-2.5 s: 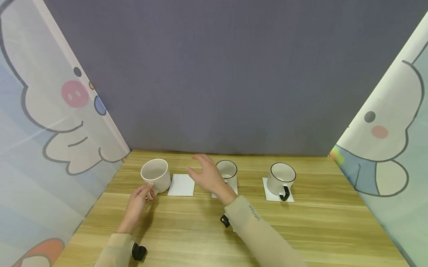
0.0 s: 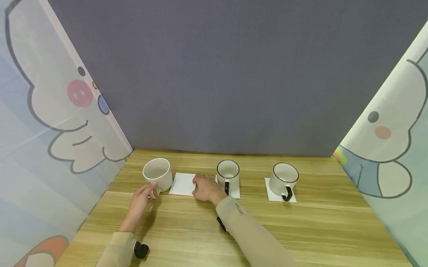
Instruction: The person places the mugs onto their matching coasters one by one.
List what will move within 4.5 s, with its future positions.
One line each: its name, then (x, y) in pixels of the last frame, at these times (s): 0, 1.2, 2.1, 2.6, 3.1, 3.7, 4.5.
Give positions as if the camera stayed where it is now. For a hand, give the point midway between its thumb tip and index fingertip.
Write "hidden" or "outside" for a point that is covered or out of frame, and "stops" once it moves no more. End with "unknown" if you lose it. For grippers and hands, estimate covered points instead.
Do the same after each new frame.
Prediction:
plain white mug: (158, 175) (157, 174) (159, 171) (165, 170) (171, 171) (176, 171) (181, 173)
left hand: (150, 190) (149, 188) (151, 186) (156, 187) (162, 186) (168, 186) (172, 188)

